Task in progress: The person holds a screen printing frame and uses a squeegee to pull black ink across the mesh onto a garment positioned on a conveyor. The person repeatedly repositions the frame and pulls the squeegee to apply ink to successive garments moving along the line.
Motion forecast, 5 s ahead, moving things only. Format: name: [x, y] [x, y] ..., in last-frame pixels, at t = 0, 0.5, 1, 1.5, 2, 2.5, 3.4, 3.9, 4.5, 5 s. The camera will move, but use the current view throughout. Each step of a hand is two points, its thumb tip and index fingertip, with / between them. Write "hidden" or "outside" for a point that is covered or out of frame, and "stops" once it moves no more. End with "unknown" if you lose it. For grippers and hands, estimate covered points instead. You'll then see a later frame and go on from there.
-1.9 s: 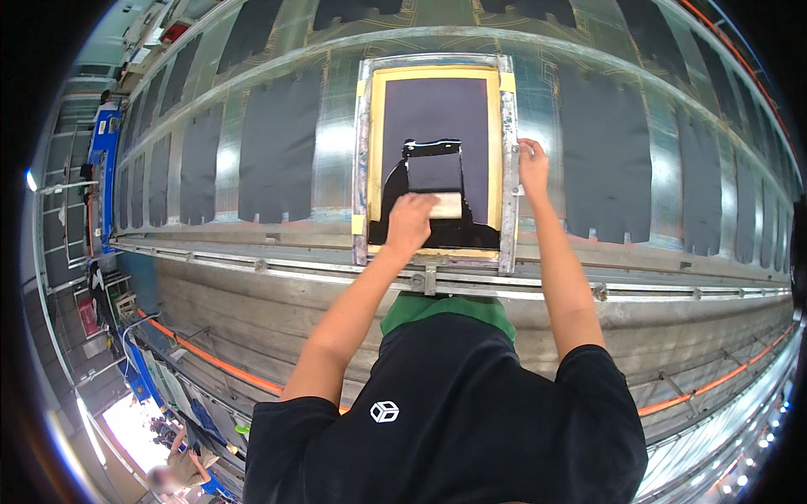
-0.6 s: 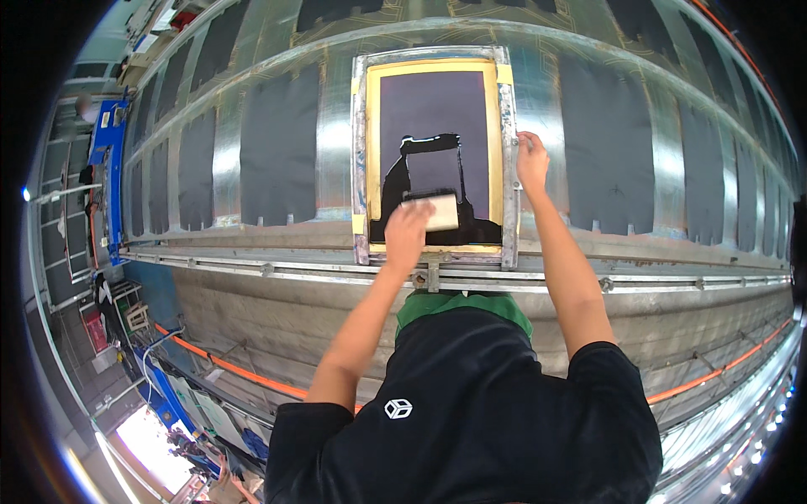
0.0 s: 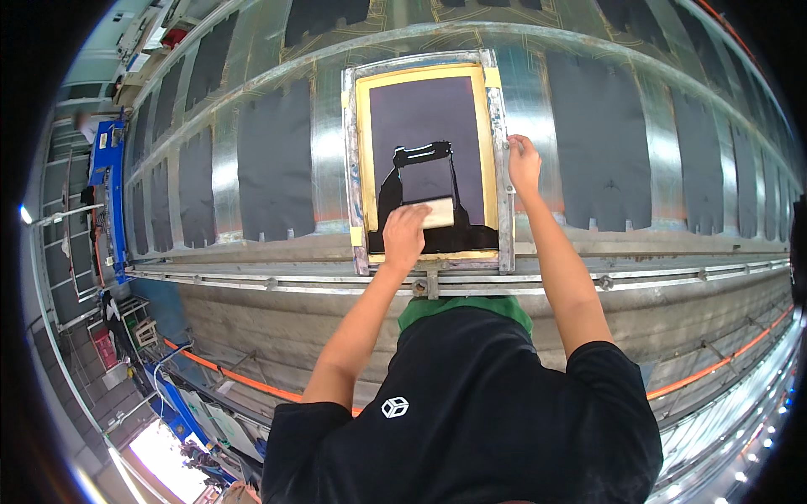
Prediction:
metal screen printing frame with purple mesh: [426, 161] [425, 160] [354, 164] [286, 183] [288, 182] [288, 181] [253, 186] [207, 200] [220, 202] [219, 201]
wooden squeegee: [429, 214] [432, 211] [358, 233] [288, 251] [277, 191] [280, 204] [257, 247] [219, 249] [212, 230] [217, 245]
left hand: [415, 222]/[427, 206] [416, 221]/[429, 205] [351, 250]/[352, 230] [284, 263]/[284, 246] [270, 201]/[274, 187] [272, 213]/[276, 200] [255, 261]/[252, 244] [216, 261]/[215, 246] [209, 238]/[209, 228] [213, 252]/[215, 242]
right hand: [512, 139]/[511, 139] [510, 135]/[510, 135] [434, 126]/[437, 125] [341, 152]/[347, 151] [346, 157]/[350, 153] [346, 155]/[351, 153] [292, 153]/[297, 148] [237, 182]/[240, 180] [249, 179]/[255, 177] [249, 180]/[255, 178]

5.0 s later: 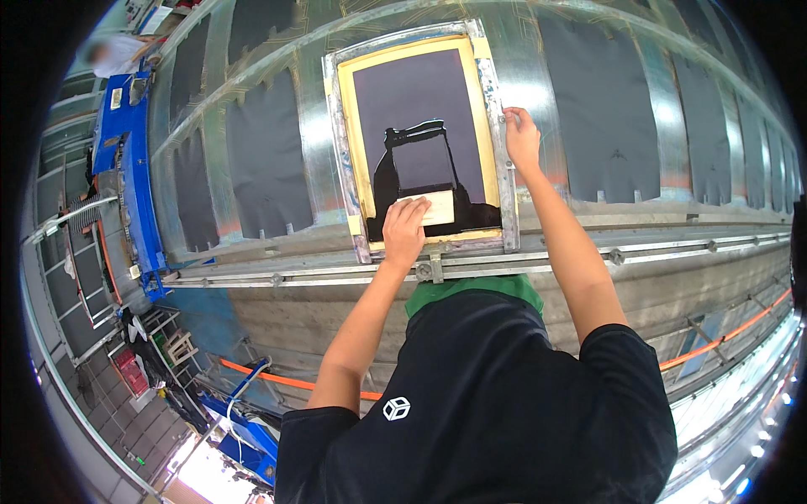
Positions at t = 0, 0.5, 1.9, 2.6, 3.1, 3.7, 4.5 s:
metal screen printing frame with purple mesh: [417, 139] [416, 140] [285, 172] [282, 177] [281, 176] [259, 178] [209, 204]
wooden squeegee: [429, 209] [426, 181] [284, 245] [281, 209] [276, 188] [265, 239] [218, 264]
left hand: [415, 221]/[427, 203] [411, 193]/[423, 175] [282, 256]/[279, 241] [274, 219]/[277, 206] [268, 198]/[272, 185] [266, 252]/[260, 238] [218, 272]/[215, 261]
right hand: [508, 112]/[506, 112] [505, 110]/[504, 109] [338, 137]/[343, 134] [337, 142]/[342, 141] [335, 141]/[341, 140] [294, 138]/[301, 133] [231, 181]/[236, 177]

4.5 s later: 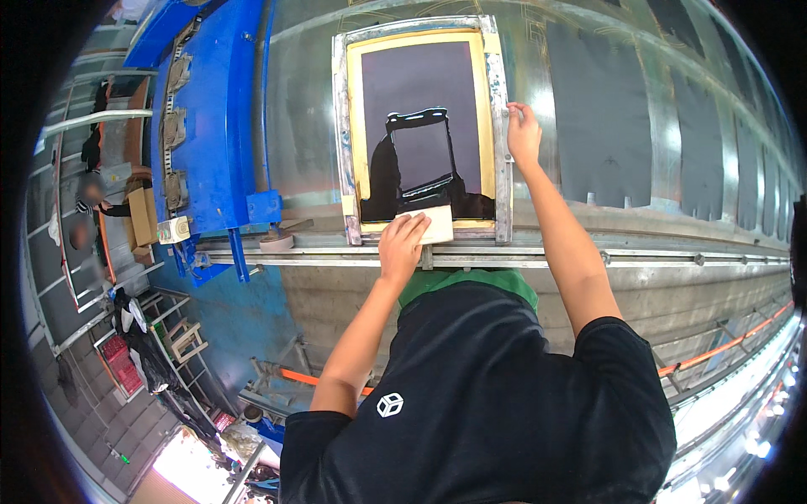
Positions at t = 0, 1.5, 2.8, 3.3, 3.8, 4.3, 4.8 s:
metal screen printing frame with purple mesh: [421, 127] [419, 130] [422, 121] [420, 124] [417, 123] [413, 112] [217, 307]
wooden squeegee: [427, 226] [427, 193] [336, 203] [335, 220] [343, 223] [349, 195] [236, 348]
left hand: [417, 239]/[427, 218] [413, 204]/[425, 188] [328, 191]/[331, 200] [329, 203]/[323, 219] [333, 212]/[327, 217] [329, 192]/[342, 193] [225, 361]/[232, 340]
right hand: [513, 107]/[510, 106] [510, 108]/[508, 107] [495, 113]/[499, 106] [493, 123]/[501, 110] [493, 128]/[499, 117] [526, 97]/[522, 92] [288, 217]/[278, 159]

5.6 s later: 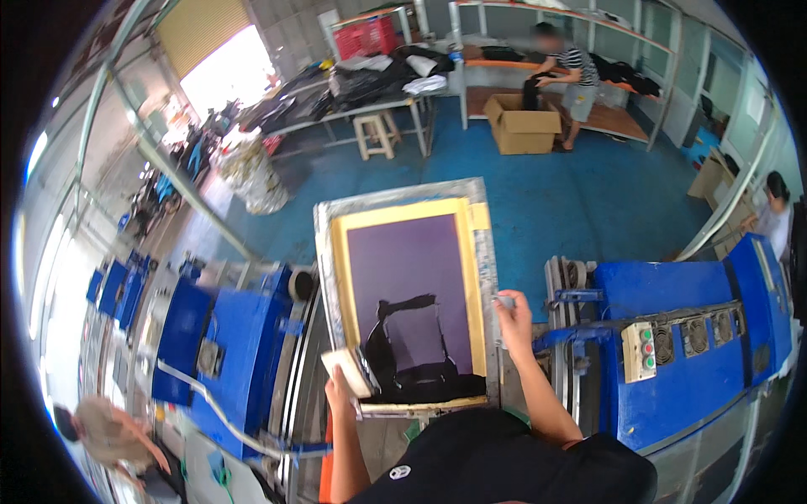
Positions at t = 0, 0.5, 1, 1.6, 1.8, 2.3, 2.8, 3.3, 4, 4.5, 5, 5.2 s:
metal screen printing frame with purple mesh: [407, 300] [415, 210] [495, 173] [582, 152] [615, 153] [678, 159] [711, 186] [736, 192] [774, 263] [785, 317] hidden hidden
wooden squeegee: [349, 372] [360, 269] [430, 185] [521, 143] [559, 134] [642, 139] [680, 160] [707, 164] [766, 238] [780, 288] hidden hidden
left hand: [334, 366]/[348, 368] [349, 262]/[358, 268] [427, 172]/[429, 185] [522, 130]/[518, 142] [561, 122]/[559, 133] [646, 130]/[646, 140] [682, 150]/[680, 161] [709, 154]/[707, 163] [770, 231]/[767, 240] [788, 282]/[783, 292] unknown
right hand: [494, 304]/[499, 296] [467, 206]/[467, 206] [535, 195]/[533, 198] [608, 173]/[605, 176] [639, 182]/[636, 184] [699, 185]/[697, 187] [726, 204]/[725, 205] [749, 213]/[747, 214] [774, 271]/[773, 272] [789, 320]/[787, 322] unknown

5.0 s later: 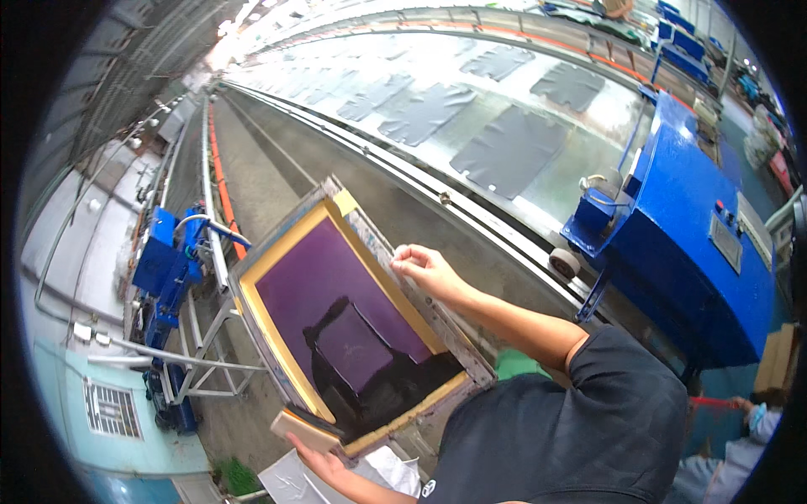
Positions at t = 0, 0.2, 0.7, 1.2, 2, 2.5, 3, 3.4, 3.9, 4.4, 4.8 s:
metal screen printing frame with purple mesh: [347, 325] [354, 258] [431, 129] [471, 127] [426, 125] [410, 117] [392, 112] [392, 114] [363, 96] [344, 90] [335, 96]
wooden squeegee: [306, 428] [287, 351] [368, 162] [417, 143] [382, 141] [369, 134] [358, 129] [360, 132] [330, 108] [293, 94] [301, 100]
left hand: [287, 437]/[293, 427] [264, 349]/[273, 348] [359, 152]/[367, 161] [411, 132]/[417, 143] [379, 132]/[383, 143] [366, 125]/[372, 134] [354, 121]/[359, 129] [354, 123]/[355, 134] [322, 102]/[332, 110] [287, 98]/[294, 97] [296, 105]/[298, 105]
right hand: [394, 265]/[394, 267] [413, 217]/[411, 219] [509, 128]/[517, 122] [543, 141]/[547, 140] [471, 132]/[473, 132] [451, 118]/[455, 118] [427, 113]/[431, 113] [422, 112]/[426, 112] [402, 93]/[410, 91] [369, 88]/[376, 86] [358, 95]/[362, 95]

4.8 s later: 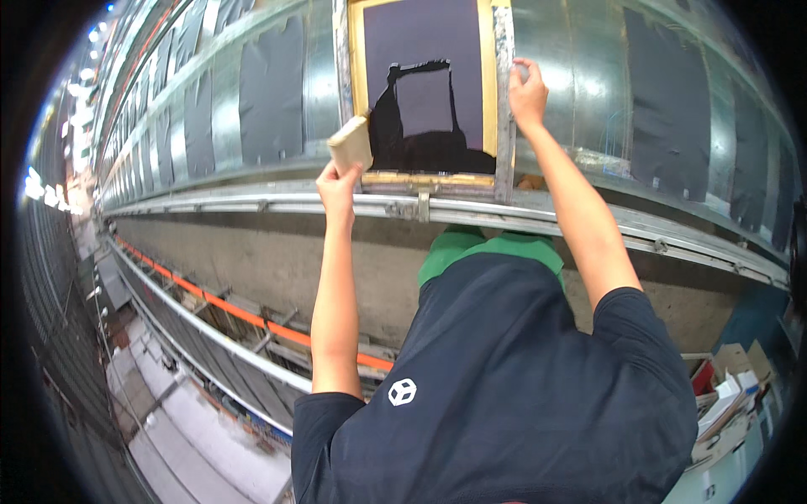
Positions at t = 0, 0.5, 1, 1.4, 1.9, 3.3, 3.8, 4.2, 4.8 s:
metal screen printing frame with purple mesh: [425, 86] [434, 83] [430, 84] [431, 80] [431, 78] [633, 100] [623, 101] [626, 105] [619, 104]
wooden squeegee: [352, 145] [421, 176] [428, 79] [427, 132] [429, 118] [645, 175] [638, 166] [618, 144] [624, 156]
left hand: [360, 163]/[355, 157] [406, 189]/[423, 169] [408, 85]/[422, 72] [410, 141]/[422, 127] [409, 127]/[423, 112] [630, 187]/[644, 172] [626, 175]/[631, 158] [610, 160]/[615, 138] [612, 159]/[624, 149]
right hand: [515, 69]/[516, 64] [527, 68]/[527, 64] [520, 71]/[521, 67] [524, 72]/[524, 66] [522, 70]/[523, 65] [709, 102]/[706, 97] [694, 110]/[691, 106] [691, 116]/[688, 111] [677, 113]/[674, 111]

